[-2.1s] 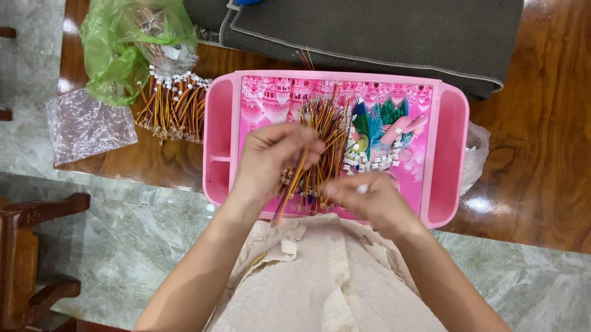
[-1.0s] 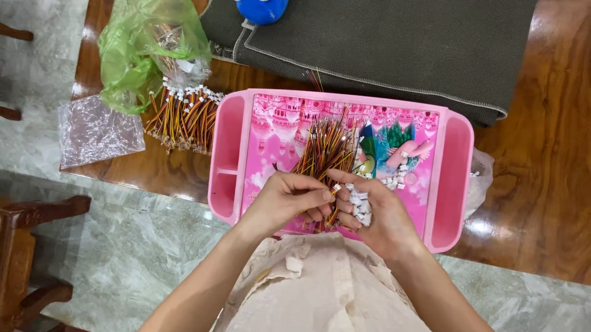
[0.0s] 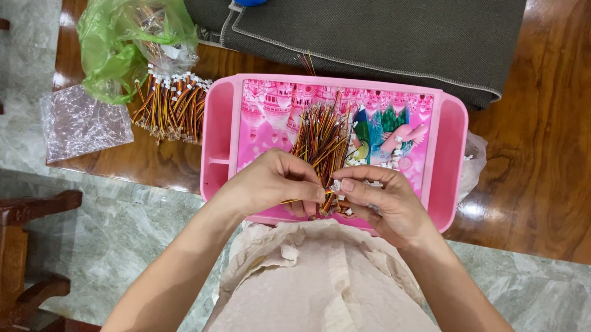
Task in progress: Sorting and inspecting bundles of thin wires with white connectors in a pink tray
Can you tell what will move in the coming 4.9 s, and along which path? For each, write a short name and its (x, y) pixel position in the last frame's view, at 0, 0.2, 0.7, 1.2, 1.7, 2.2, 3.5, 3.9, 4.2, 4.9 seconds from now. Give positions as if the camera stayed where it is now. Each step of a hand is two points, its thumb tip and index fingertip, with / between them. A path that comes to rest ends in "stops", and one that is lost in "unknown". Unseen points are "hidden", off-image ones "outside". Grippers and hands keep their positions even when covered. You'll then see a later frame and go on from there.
bunch of wires with white connectors: (297, 198) (295, 197) (310, 194) (310, 193) (309, 194) (297, 199) (284, 168) (295, 172) (291, 166) (304, 174)
thin orange and yellow wire set: hidden hidden hidden hidden hidden hidden hidden (336, 168) (324, 184) (303, 221)
left hand: (322, 195)/(323, 196) (321, 193)/(324, 194) (323, 194)/(325, 194) (321, 195)/(325, 195) (323, 191)/(327, 192) (321, 191)/(328, 192) (297, 180)/(293, 180) (326, 188)/(324, 189) (333, 177)/(329, 176) (347, 192)/(346, 195)
right hand: (343, 187)/(335, 175) (343, 189)/(336, 177) (341, 189)/(337, 176) (341, 190)/(336, 179) (339, 188)/(336, 177) (332, 186)/(329, 175) (370, 152)/(349, 162) (315, 200)/(314, 212) (314, 221)/(326, 240) (349, 171)/(343, 169)

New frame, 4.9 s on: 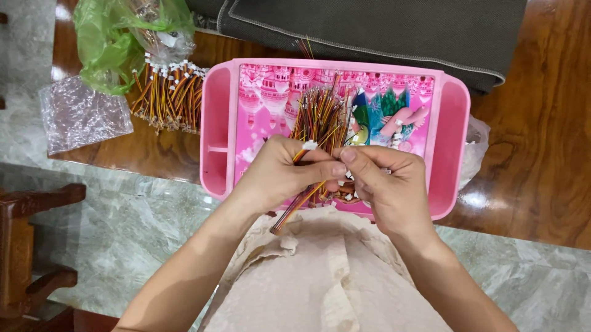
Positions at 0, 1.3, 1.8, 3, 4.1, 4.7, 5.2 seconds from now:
bunch of wires with white connectors: (301, 154) (297, 160) (298, 159) (312, 165) (321, 169) (328, 171) (333, 171)
handful of white connectors: hidden (370, 193) (368, 199) (373, 181) (376, 177) hidden hidden
thin orange and yellow wire set: (300, 201) (288, 198) (276, 203) (327, 183) hidden hidden hidden
left hand: (344, 171)/(344, 174) (333, 178)/(337, 182) (331, 177)/(336, 183) (328, 187)/(327, 191) (325, 172)/(335, 177) (335, 185)/(328, 181) (343, 183)/(331, 184)
right hand: (347, 150)/(340, 149) (345, 173)/(338, 159) (343, 177)/(336, 165) (340, 184)/(338, 171) (344, 173)/(341, 160) (360, 184)/(365, 204) (358, 187)/(361, 207)

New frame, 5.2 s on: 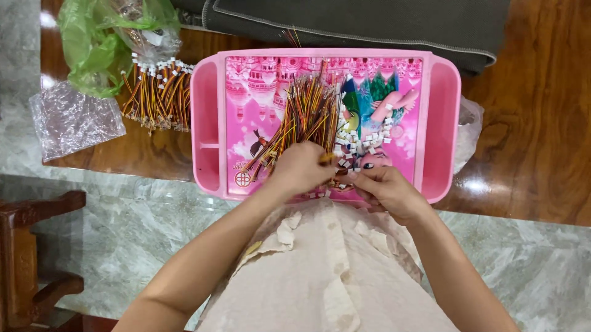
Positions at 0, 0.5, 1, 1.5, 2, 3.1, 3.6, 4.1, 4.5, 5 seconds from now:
bunch of wires with white connectors: (325, 159) (289, 133) (311, 148) (285, 126) (302, 150) (298, 151) (303, 152) (305, 154) (304, 148) (309, 154)
handful of white connectors: hidden hidden hidden (366, 167) (365, 183) (382, 194) hidden hidden hidden hidden
thin orange and yellow wire set: hidden (327, 162) (311, 190) (293, 167) (304, 182) (299, 184) (319, 177) (280, 189) hidden hidden
left hand: (335, 170)/(324, 171) (325, 142)/(325, 142) (346, 167)/(349, 168) (323, 132)/(329, 136) (337, 172)/(341, 173) (327, 182)/(330, 184) (325, 184)/(324, 185) (324, 170)/(325, 181) (319, 164)/(322, 170) (314, 166)/(315, 171)
right hand: (350, 172)/(354, 192) (321, 188)/(323, 194) (356, 142)/(347, 141) (375, 146)/(343, 133) (345, 167)/(336, 149) (347, 176)/(340, 161) (344, 175)/(337, 160) (336, 164)/(334, 152) (331, 163)/(330, 151) (326, 166)/(325, 154)

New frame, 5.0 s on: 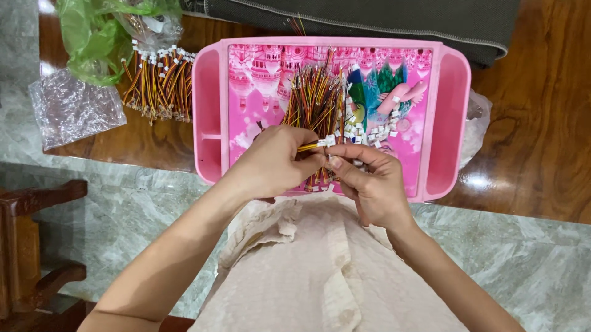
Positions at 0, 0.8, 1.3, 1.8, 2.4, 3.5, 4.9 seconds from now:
bunch of wires with white connectors: (312, 146) (287, 134) (289, 161) (287, 149) (295, 128) (303, 147) (296, 136)
thin orange and yellow wire set: hidden hidden hidden (318, 137) (302, 174) (299, 191) (307, 166)
left hand: (317, 159)/(318, 164) (289, 143)/(300, 142) (292, 180)/(281, 171) (327, 162)/(323, 161) (330, 138)/(333, 145) (338, 168)/(336, 169) (330, 148)/(333, 148)
right hand: (330, 159)/(329, 147) (331, 145)/(328, 142) (314, 174)/(310, 176) (316, 177)/(317, 181) (356, 139)/(345, 140) (352, 135)/(345, 145) (365, 155)/(345, 132)

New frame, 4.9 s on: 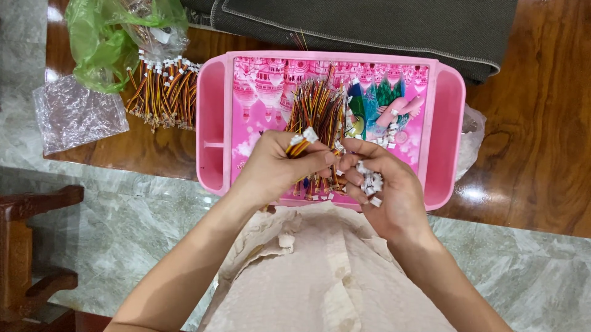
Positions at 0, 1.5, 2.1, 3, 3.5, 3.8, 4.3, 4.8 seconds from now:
bunch of wires with white connectors: (299, 146) (312, 165) (308, 157) (313, 157) (311, 153) (318, 158) (312, 157) (310, 157)
handful of white connectors: (371, 184) (371, 195) (386, 198) (380, 183) (376, 176) (373, 174) (368, 172) hidden
thin orange and yellow wire set: (309, 175) (323, 188) (297, 191) (294, 189) (295, 186) hidden hidden hidden
left hand: (332, 158)/(335, 158) (340, 186)/(342, 186) (336, 186)/(336, 185) (330, 189)/(334, 189) (329, 184)/(327, 185) (326, 179)/(326, 183) (321, 170)/(325, 174) (321, 171)/(325, 176)
right hand: (365, 165)/(346, 143) (354, 153)/(347, 157) (358, 171)/(346, 161) (353, 178)/(345, 167) (349, 179)/(345, 168) (346, 174)/(345, 164) (342, 170)/(340, 161) (338, 167)/(336, 157)

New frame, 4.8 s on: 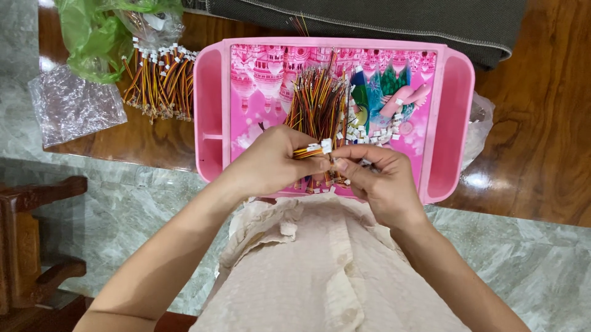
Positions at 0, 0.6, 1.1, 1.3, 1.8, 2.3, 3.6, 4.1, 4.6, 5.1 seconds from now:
bunch of wires with white connectors: (308, 151) (304, 149) (257, 143) (249, 139) (258, 142) (267, 142) (306, 144) (303, 142) (304, 146) (299, 137)
handful of white connectors: hidden hidden hidden hidden (323, 181) (349, 190) hidden hidden hidden hidden
thin orange and yellow wire set: hidden hidden hidden hidden hidden (300, 124) (307, 189) (318, 164) (318, 165) (296, 181)
left hand: (320, 166)/(324, 171) (319, 164)/(322, 164) (261, 160)/(255, 152) (267, 165)/(255, 161) (282, 143)/(281, 156) (305, 152)/(315, 152) (345, 168)/(349, 166) (342, 153)/(343, 151) (338, 156)/(340, 159) (340, 153)/(345, 151)
right hand: (338, 161)/(335, 150) (332, 161)/(330, 151) (350, 137)/(338, 140) (331, 149)/(319, 153) (295, 163)/(291, 178) (331, 171)/(317, 185) (352, 135)/(342, 132) (352, 138)/(349, 135) (353, 139)/(344, 129) (353, 135)/(339, 133)

